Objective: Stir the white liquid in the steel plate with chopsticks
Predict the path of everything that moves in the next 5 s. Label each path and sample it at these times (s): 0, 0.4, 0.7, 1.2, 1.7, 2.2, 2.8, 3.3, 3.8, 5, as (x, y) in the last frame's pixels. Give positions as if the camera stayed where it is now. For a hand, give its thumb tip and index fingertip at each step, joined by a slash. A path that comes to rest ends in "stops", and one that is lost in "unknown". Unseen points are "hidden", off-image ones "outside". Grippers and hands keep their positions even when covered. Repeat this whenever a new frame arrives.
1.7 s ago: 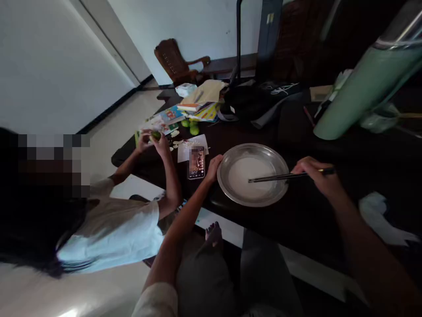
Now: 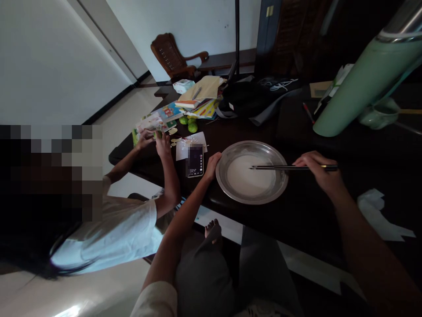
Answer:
pair of dark chopsticks: (294, 167) (297, 168) (292, 167) (299, 169) (286, 175) (284, 169) (286, 174) (286, 168) (301, 171) (292, 172)
right hand: (301, 158)/(296, 169) (302, 157)/(296, 169) (298, 160)/(293, 169) (304, 157)/(297, 170) (294, 162)/(290, 173) (293, 162)/(288, 169) (296, 161)/(290, 172) (295, 160)/(289, 169) (307, 156)/(300, 172) (301, 160)/(293, 172)

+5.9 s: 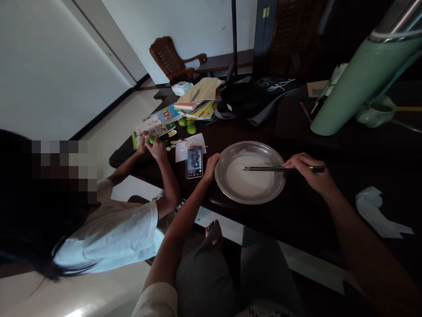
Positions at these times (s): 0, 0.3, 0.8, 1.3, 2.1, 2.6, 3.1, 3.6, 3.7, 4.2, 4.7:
pair of dark chopsticks: (285, 169) (279, 172) (291, 167) (291, 174) (280, 173) (283, 169) (296, 169) (283, 175) (279, 170) (293, 170) (280, 172)
right hand: (294, 160)/(287, 169) (289, 163)/(284, 172) (298, 158)/(291, 168) (298, 159)/(292, 172) (293, 161)/(288, 173) (292, 162)/(285, 170) (302, 156)/(294, 169) (293, 162)/(287, 173) (290, 162)/(284, 170) (300, 157)/(292, 170) (291, 163)/(284, 172)

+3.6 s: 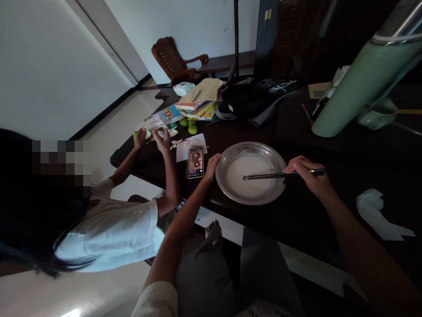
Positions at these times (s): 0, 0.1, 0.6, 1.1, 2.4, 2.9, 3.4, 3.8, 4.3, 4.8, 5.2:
pair of dark chopsticks: (284, 175) (280, 171) (294, 170) (281, 172) (295, 168) (288, 173) (282, 170) (282, 168) (298, 173) (282, 174) (282, 174)
right hand: (294, 162)/(288, 174) (291, 163)/(285, 171) (301, 157)/(293, 170) (292, 164)/(285, 172) (300, 157)/(293, 169) (296, 161)/(289, 172) (291, 163)/(286, 170) (290, 163)/(286, 170) (304, 157)/(297, 171) (293, 164)/(287, 173) (292, 164)/(287, 172)

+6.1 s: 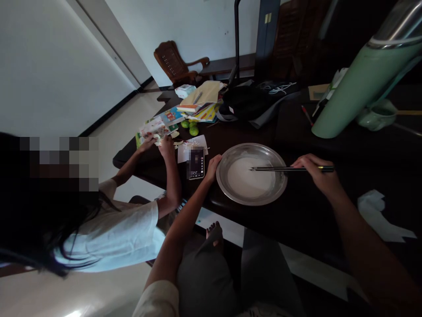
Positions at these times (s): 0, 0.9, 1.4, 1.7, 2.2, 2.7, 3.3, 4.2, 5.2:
pair of dark chopsticks: (293, 169) (292, 174) (287, 169) (282, 172) (294, 168) (292, 173) (296, 170) (283, 173) (294, 174)
right hand: (299, 159)/(293, 169) (298, 160)/(293, 172) (293, 162)/(289, 170) (291, 165)/(286, 173) (301, 159)/(294, 169) (298, 161)/(292, 172) (301, 159)/(294, 170) (292, 163)/(288, 172) (300, 159)/(294, 172)

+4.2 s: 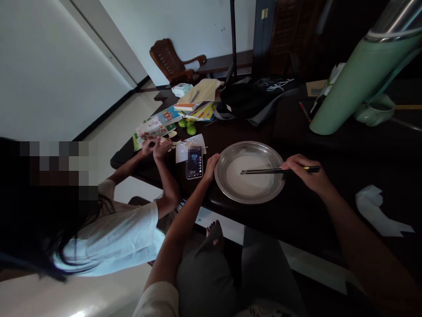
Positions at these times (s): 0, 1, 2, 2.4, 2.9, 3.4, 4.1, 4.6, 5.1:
pair of dark chopsticks: (281, 171) (292, 172) (294, 168) (293, 167) (281, 169) (290, 166) (287, 166) (295, 171) (279, 171)
right hand: (290, 161)/(286, 170) (297, 157)/(291, 170) (297, 156)/(292, 169) (297, 155)/(291, 167) (290, 161)/(286, 169) (294, 156)/(290, 166) (294, 158)/(290, 167) (299, 156)/(294, 170) (288, 162)/(285, 170)

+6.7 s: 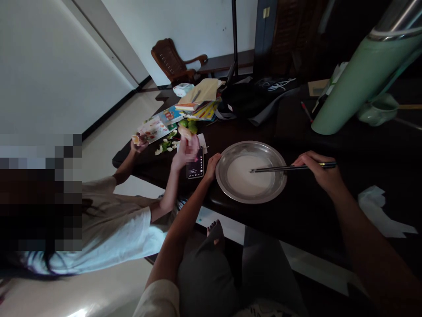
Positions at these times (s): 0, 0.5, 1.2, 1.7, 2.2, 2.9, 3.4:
pair of dark chopsticks: (294, 168) (286, 172) (291, 167) (292, 167) (290, 172) (296, 168) (288, 174)
left hand: (222, 152)/(217, 160) (229, 221)/(216, 215) outside/(245, 261) (243, 305)/(252, 257) (228, 155)/(219, 163) (222, 152)/(217, 162) (222, 152)/(217, 162)

